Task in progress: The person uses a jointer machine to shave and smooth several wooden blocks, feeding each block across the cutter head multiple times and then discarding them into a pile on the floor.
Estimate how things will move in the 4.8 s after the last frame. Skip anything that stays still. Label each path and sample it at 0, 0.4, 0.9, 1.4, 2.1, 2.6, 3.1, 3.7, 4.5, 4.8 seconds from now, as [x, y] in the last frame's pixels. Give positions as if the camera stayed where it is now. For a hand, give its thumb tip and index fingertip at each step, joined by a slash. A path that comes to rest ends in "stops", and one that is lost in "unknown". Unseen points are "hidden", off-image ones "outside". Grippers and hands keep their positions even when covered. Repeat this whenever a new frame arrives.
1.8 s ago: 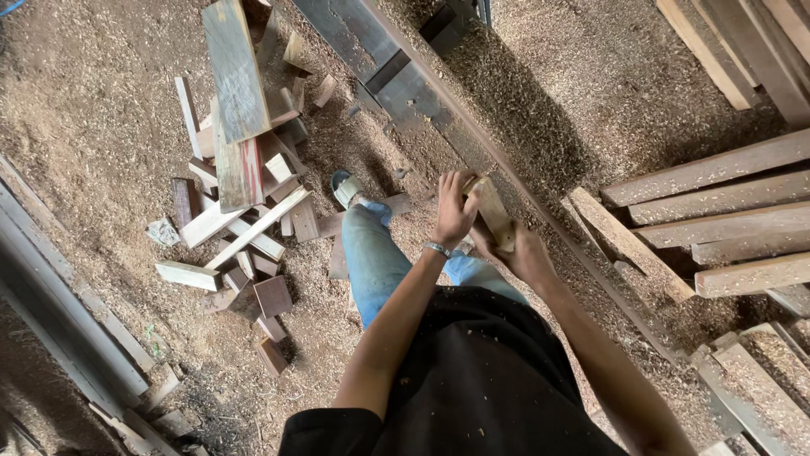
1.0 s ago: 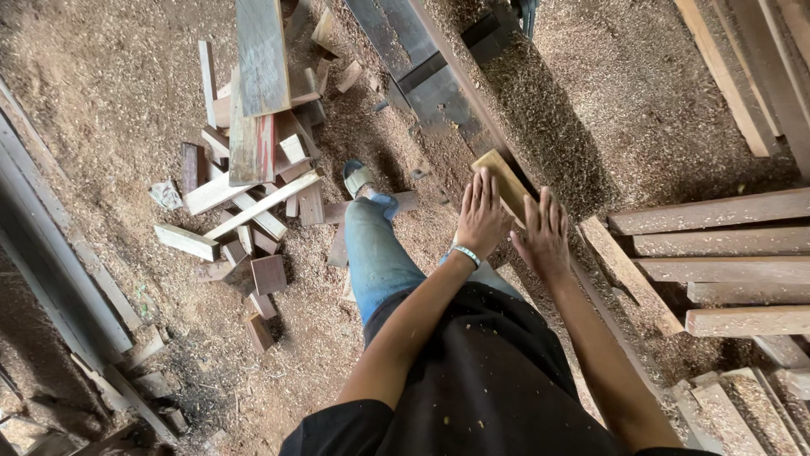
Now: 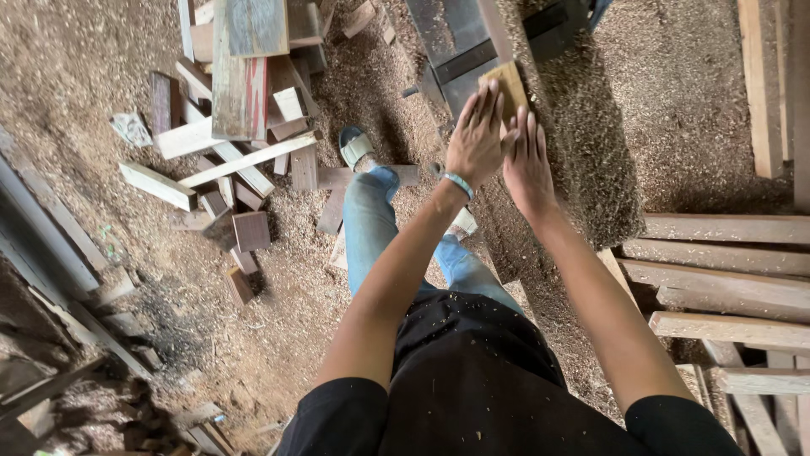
short yellow-brown wooden block: [508, 101] [513, 47] [529, 45] [546, 42] [537, 83] hidden hidden [471, 198] outside outside
left hand: [520, 131]/[500, 91] [525, 82]/[509, 40] unknown
right hand: [514, 149]/[514, 117] [522, 102]/[521, 66] unknown

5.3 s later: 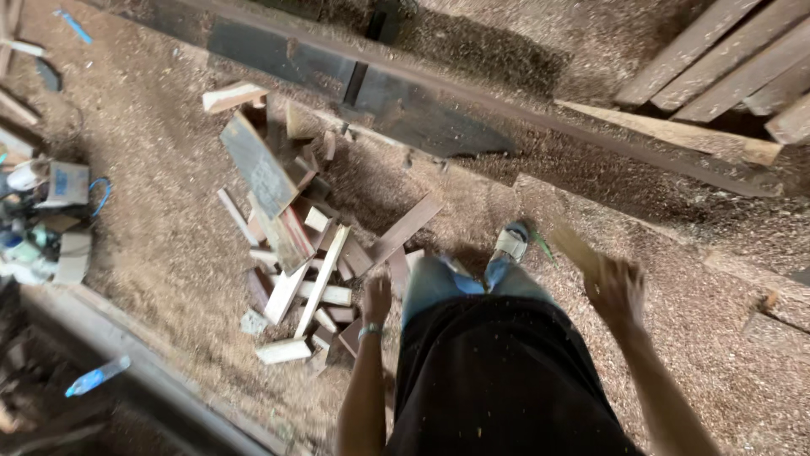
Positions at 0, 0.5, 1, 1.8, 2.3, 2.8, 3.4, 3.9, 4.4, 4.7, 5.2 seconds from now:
short yellow-brown wooden block: [582, 256] [419, 104] [427, 154] [466, 105] [398, 88] [317, 61] [426, 100] [423, 101] [374, 79] [347, 67] [312, 67]
left hand: [387, 276]/[389, 281] [354, 198]/[352, 191] [336, 169]/[339, 160] [461, 132]/[461, 104] [404, 100]/[389, 68] [320, 64]/[305, 46] [409, 109]/[392, 76] [420, 113]/[399, 86] [375, 88]/[352, 67] [346, 73]/[326, 56] [292, 55]/[283, 56]
right hand: [587, 274]/[599, 257] [443, 116]/[434, 90] [453, 170]/[445, 144] [490, 135]/[504, 152] [418, 115]/[442, 139] [333, 81]/[358, 97] [433, 123]/[454, 132] [439, 125]/[465, 141] [388, 100]/[412, 119] [359, 87]/[381, 107] [326, 79]/[343, 93]

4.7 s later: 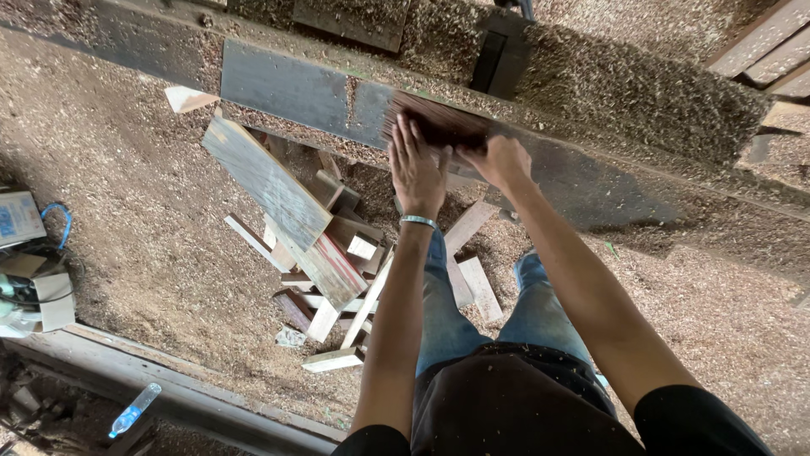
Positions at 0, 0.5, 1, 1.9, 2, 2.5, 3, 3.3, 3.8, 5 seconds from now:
short yellow-brown wooden block: [438, 125] [382, 126] [548, 164] [497, 141] [492, 141] [445, 132] [379, 129] [371, 121] [455, 289] [628, 198]
left hand: [448, 143]/[410, 117] [357, 120]/[332, 110] [545, 196]/[513, 157] [520, 170]/[484, 138] [514, 168]/[477, 136] [465, 156]/[425, 128] [353, 155]/[342, 130] [326, 251]/[332, 231] [381, 287]/[400, 249] [592, 207]/[573, 202]
right hand: [458, 151]/[486, 167] [408, 144]/[428, 152] [568, 191]/[579, 183] [525, 168]/[544, 163] [519, 166]/[541, 159] [467, 156]/[489, 162] [399, 159]/[418, 139] [396, 144]/[371, 107] [517, 308]/[474, 284] [657, 215]/[655, 205]

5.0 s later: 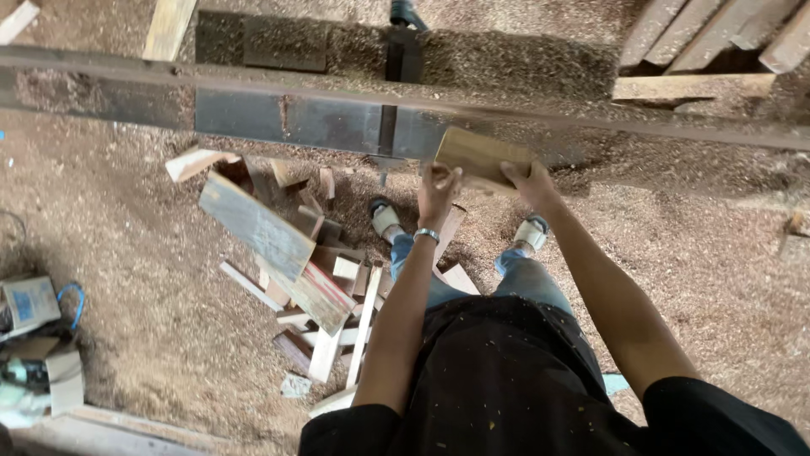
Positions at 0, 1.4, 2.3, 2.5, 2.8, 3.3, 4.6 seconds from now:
short yellow-brown wooden block: [483, 160] [426, 157] [311, 155] [330, 152] [423, 157] [449, 164] [407, 152]
left hand: [457, 171]/[446, 172] [435, 177]/[413, 146] [290, 162]/[274, 148] [315, 162]/[302, 150] [391, 182]/[395, 157] [444, 188]/[427, 156] [404, 180]/[380, 149]
right hand: [504, 167]/[512, 165] [448, 178]/[484, 170] [331, 173]/[366, 152] [351, 169]/[380, 153] [437, 167]/[475, 157] [462, 182]/[506, 165] [424, 166]/[465, 145]

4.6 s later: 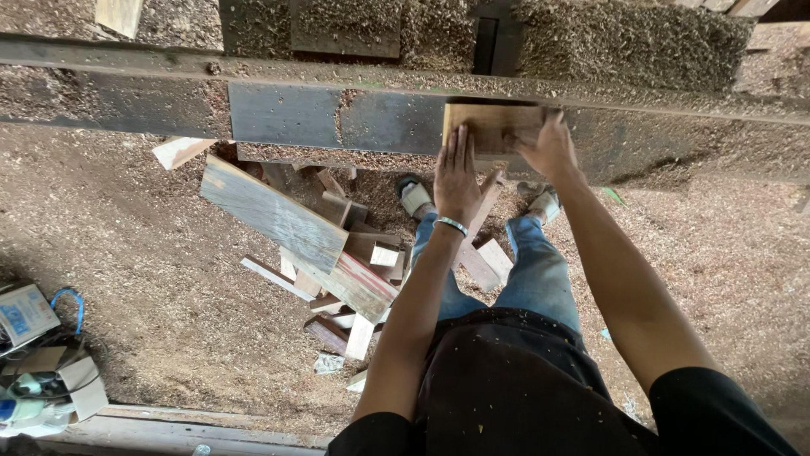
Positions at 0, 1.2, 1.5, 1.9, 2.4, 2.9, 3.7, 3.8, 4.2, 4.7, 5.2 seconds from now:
short yellow-brown wooden block: [492, 129] [399, 137] [410, 136] [473, 139] [593, 139] [601, 148] [494, 132] [489, 131] [470, 133] [383, 139] [393, 149]
left hand: [501, 171]/[466, 131] [458, 163]/[432, 131] [409, 149]/[376, 125] [456, 160]/[423, 139] [583, 175]/[584, 145] [637, 171]/[632, 134] [525, 156]/[509, 118] [518, 156]/[503, 120] [493, 158]/[476, 122] [385, 157]/[373, 126] [321, 240]/[331, 221]
right hand: [507, 144]/[556, 114] [456, 165]/[482, 160] [552, 156]/[559, 175] [557, 172]/[571, 166] [576, 150]/[611, 116] [630, 169]/[642, 179] [523, 157]/[539, 166] [519, 155]/[536, 163] [502, 154]/[521, 163] [408, 161]/[433, 156] [393, 167]/[394, 136]

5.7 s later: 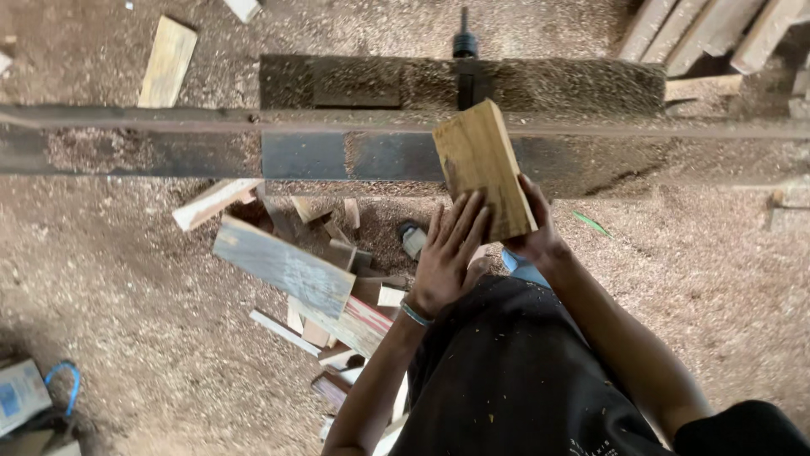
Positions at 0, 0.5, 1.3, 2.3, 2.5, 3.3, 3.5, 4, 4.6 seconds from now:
short yellow-brown wooden block: [483, 174] [545, 160] [496, 167] [409, 157] [393, 156] [421, 145] [413, 146] [381, 147] [337, 157]
left hand: [484, 254]/[480, 207] [454, 245]/[454, 233] [502, 380]/[496, 379] [501, 370]/[502, 367] [507, 368]/[508, 364] [508, 349]/[511, 346] [513, 346]/[517, 340] [508, 336]/[511, 330] [532, 339]/[533, 335]
right hand: [526, 182]/[478, 186] [541, 199]/[565, 140] [507, 190]/[488, 167] unknown

